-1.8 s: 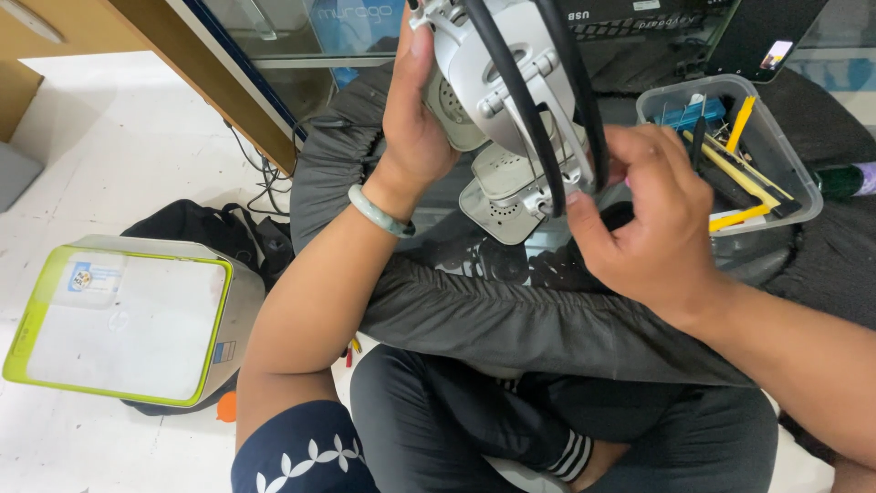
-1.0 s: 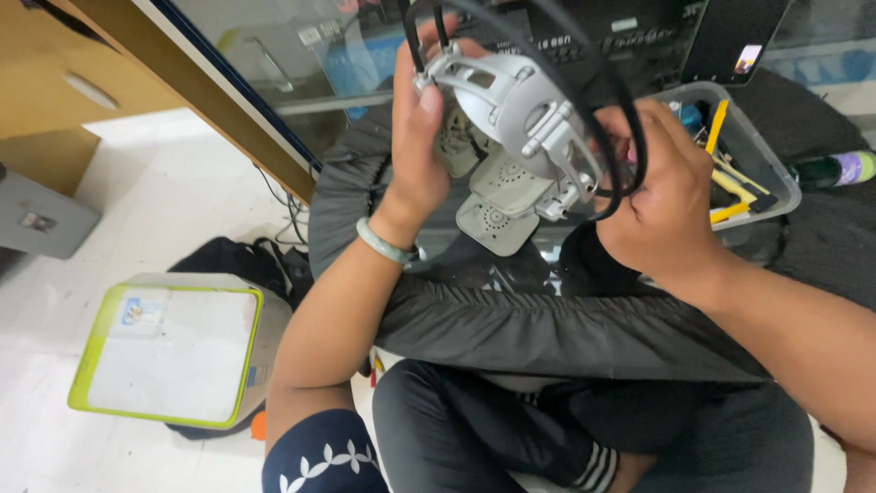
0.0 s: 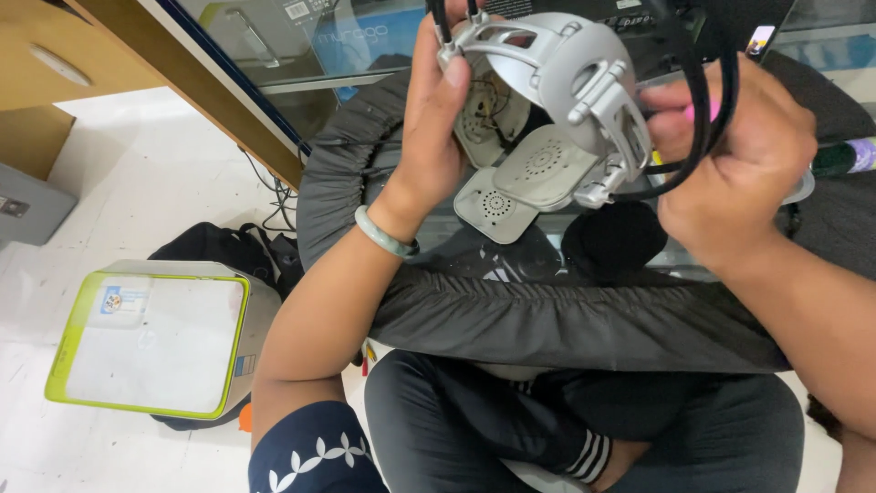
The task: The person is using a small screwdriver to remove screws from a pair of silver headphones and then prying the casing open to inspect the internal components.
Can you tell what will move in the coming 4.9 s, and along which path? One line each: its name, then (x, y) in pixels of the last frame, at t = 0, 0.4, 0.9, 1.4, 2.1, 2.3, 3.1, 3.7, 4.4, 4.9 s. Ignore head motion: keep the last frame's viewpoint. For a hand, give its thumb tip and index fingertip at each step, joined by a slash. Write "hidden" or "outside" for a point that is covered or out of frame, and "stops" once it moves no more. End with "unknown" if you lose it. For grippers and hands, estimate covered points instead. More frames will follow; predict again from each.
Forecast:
silver headphones with black headband: (572, 93) (579, 107) (551, 140) (456, 189) (399, 177) (401, 182) (423, 197) (429, 196) (452, 212) (455, 211)
black screwdriver with pink cap: (657, 114) (649, 110) (611, 174) (570, 208) (561, 197) (550, 204) (536, 202) stops
left hand: (457, 70)/(474, 6) (469, 82)/(488, 9) (468, 85)/(505, 18) (456, 64)/(505, 69) (467, 139)/(477, 53) (469, 144)/(480, 54) (449, 71)/(492, 63) (455, 108)/(496, 63) (470, 80)/(510, 74) (459, 67)/(512, 77)
right hand: (653, 98)/(648, 102) (641, 104)/(618, 104) (588, 187)/(579, 171) (612, 249)/(583, 221) (594, 244)/(564, 213) (580, 259)/(551, 227) (566, 250)/(544, 222) (559, 246)/(545, 219) (556, 247)/(546, 223) (552, 249)/(548, 227)

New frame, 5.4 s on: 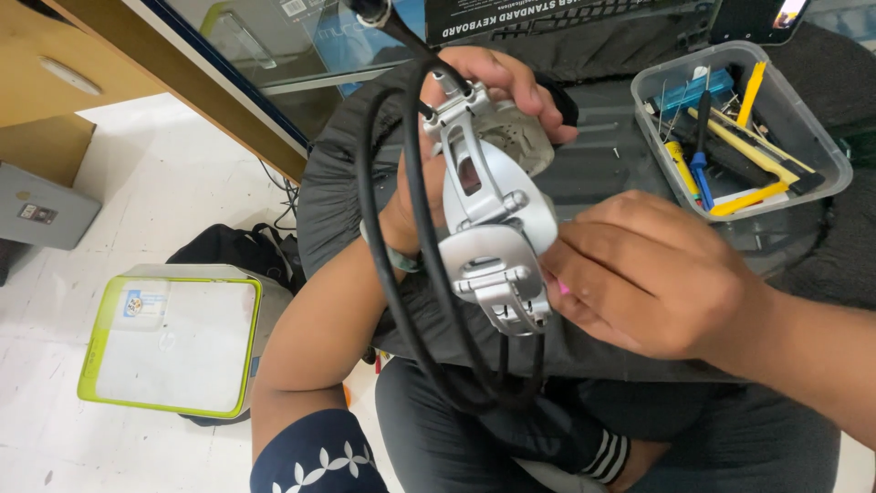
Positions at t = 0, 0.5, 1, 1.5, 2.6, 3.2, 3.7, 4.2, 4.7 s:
silver headphones with black headband: (486, 226) (580, 192) (584, 171) (593, 159) (598, 132) (586, 125) (591, 130) (591, 138) (597, 128)
black screwdriver with pink cap: (556, 274) (551, 211) (547, 163) (543, 156) (546, 143) (535, 134) (532, 135) (531, 145) (525, 146)
left hand: (455, 102)/(500, 88) (494, 134)/(515, 65) (415, 109)/(517, 78) (432, 88)/(495, 57) (466, 77)/(513, 31) (427, 53)/(512, 56) (441, 56)/(532, 75) (445, 56)/(530, 63) (451, 50)/(532, 62)
right hand: (550, 276)/(553, 251) (579, 216)/(588, 196) (560, 188)/(562, 185) (544, 156)/(542, 115) (543, 138)/(547, 123) (543, 125)/(565, 153) (551, 138)/(580, 139) (531, 156)/(581, 164) (551, 132)/(568, 147)

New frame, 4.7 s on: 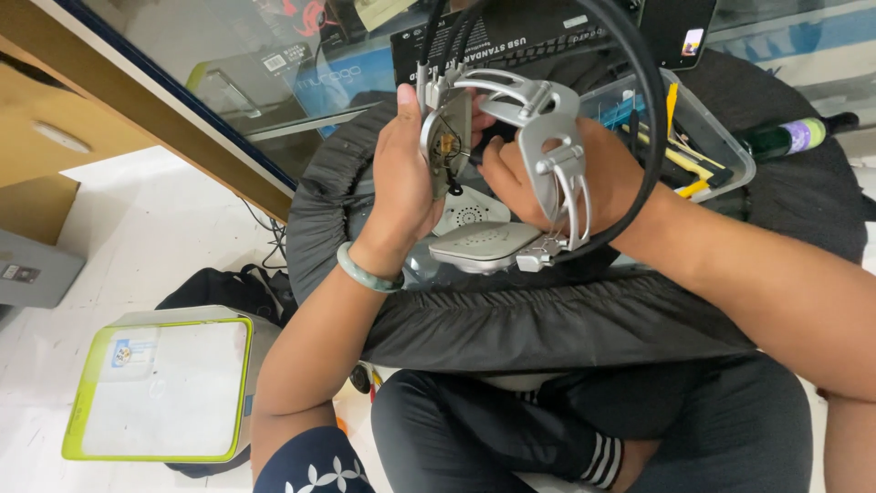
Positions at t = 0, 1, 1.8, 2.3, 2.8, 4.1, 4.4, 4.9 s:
silver headphones with black headband: (534, 144) (544, 148) (562, 155) (550, 161) (546, 164) (554, 163) stops
black screwdriver with pink cap: (478, 163) (486, 160) (500, 166) (491, 168) (485, 172) (494, 174) stops
left hand: (406, 90)/(476, 95) (418, 95)/(483, 97) (431, 105)/(503, 127) (421, 106)/(489, 119) (419, 105)/(486, 120) (438, 108)/(496, 120) stops
right hand: (497, 150)/(513, 161) (487, 173)/(505, 155) (504, 160)/(528, 188) (488, 176)/(488, 149) (473, 178)/(527, 181) (496, 176)/(530, 198) (495, 171)/(508, 182) (496, 172)/(514, 160)

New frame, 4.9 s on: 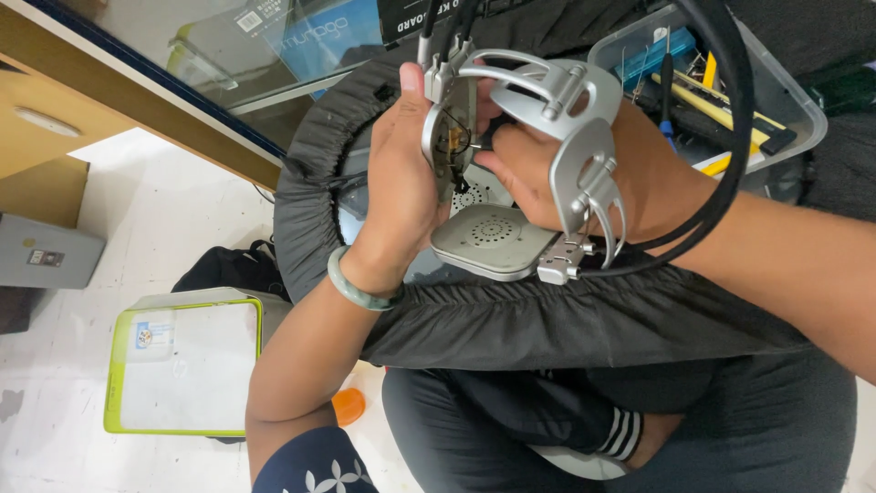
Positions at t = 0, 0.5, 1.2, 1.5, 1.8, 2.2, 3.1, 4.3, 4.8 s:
silver headphones with black headband: (561, 137) (548, 121) (427, 114) (454, 94) (497, 85) (469, 84) (389, 164) (397, 199) (386, 197)
black screwdriver with pink cap: (486, 145) (477, 136) (558, 143) hidden hidden hidden (546, 135) (495, 190) (562, 181)
left hand: (406, 71)/(485, 82) (402, 63)/(479, 66) (337, 75)/(359, 43) (326, 63)/(360, 33) (320, 97)/(377, 40) (314, 82)/(375, 35) (330, 58)/(433, 44) (354, 92)/(441, 47) (331, 89)/(435, 28)
right hand: (490, 146)/(510, 131) (470, 146)/(522, 151) (522, 175)/(506, 116) (496, 279)/(510, 113) (495, 208)/(533, 118) (526, 265)/(525, 138) (539, 152)/(539, 103) (487, 202)/(471, 173) (546, 162)/(518, 147)

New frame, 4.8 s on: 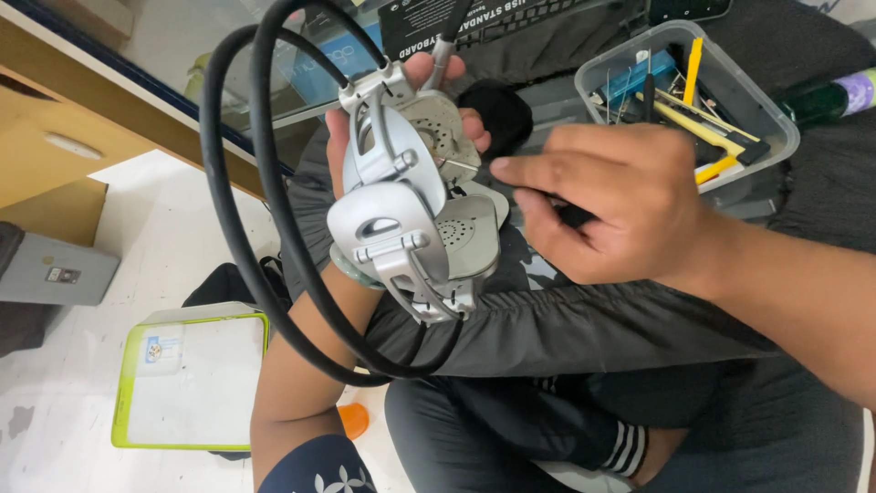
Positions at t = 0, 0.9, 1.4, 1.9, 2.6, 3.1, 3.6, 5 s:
silver headphones with black headband: (383, 212) (366, 180) (390, 211) (447, 219) (409, 205) (443, 195) (391, 185) (375, 201)
black screwdriver with pink cap: (541, 196) (530, 144) (517, 227) (526, 245) (557, 250) (549, 227) (556, 118) (478, 193)
left hand: (333, 116)/(426, 61) (325, 105)/(407, 48) (358, 115)/(445, 70) (374, 132)/(477, 83) (439, 120)/(470, 61) (432, 102)/(481, 55) (420, 94)/(447, 40) (403, 125)/(453, 50)
right hand: (526, 179)/(500, 165) (517, 161)/(534, 140) (481, 237)/(442, 166) (492, 256)/(501, 262) (493, 229)/(444, 174) (493, 235)/(507, 205) (564, 142)/(571, 106) (514, 219)/(493, 196)

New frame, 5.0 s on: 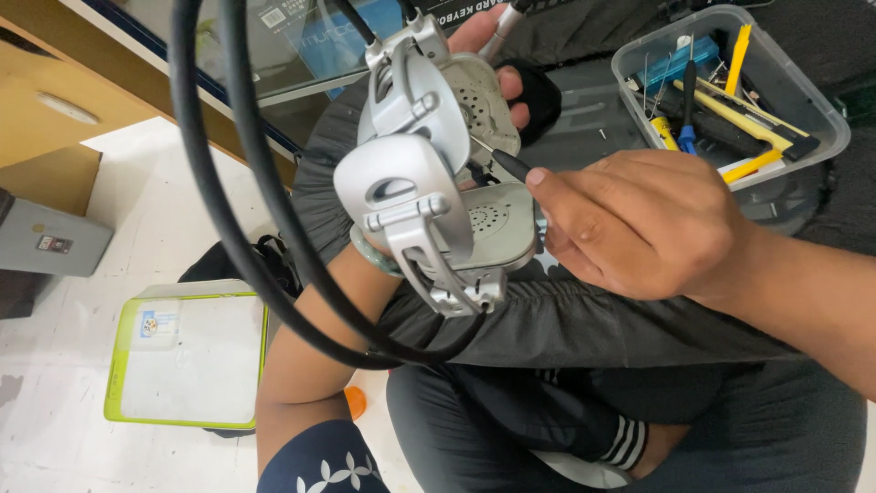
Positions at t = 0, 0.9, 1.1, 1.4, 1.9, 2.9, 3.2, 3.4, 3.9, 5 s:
silver headphones with black headband: (404, 178) (551, 155) (559, 173) (568, 166) (564, 165) (581, 180) (582, 180) (596, 192) (602, 201) (600, 203)
black screwdriver with pink cap: (523, 173) (498, 133) (497, 135) (515, 135) (511, 135) (522, 151) (526, 148) (533, 156) (535, 167) (536, 169)
left hand: (442, 96)/(497, 19) (463, 154)/(489, 75) (467, 157)/(477, 57) (464, 153)/(466, 48) (469, 157)/(468, 49) (470, 158)/(491, 60) (474, 157)/(497, 63) (484, 160)/(500, 71) (493, 168)/(506, 72) (491, 162)/(507, 75)
right hand: (560, 203)/(539, 177) (605, 168)/(613, 176) (614, 184)/(623, 194) (603, 173)/(586, 155) (580, 187)/(569, 164) (556, 138)/(549, 196) (553, 137)/(551, 195) (592, 205)/(571, 159) (592, 144)/(564, 156) (528, 185)/(535, 173)

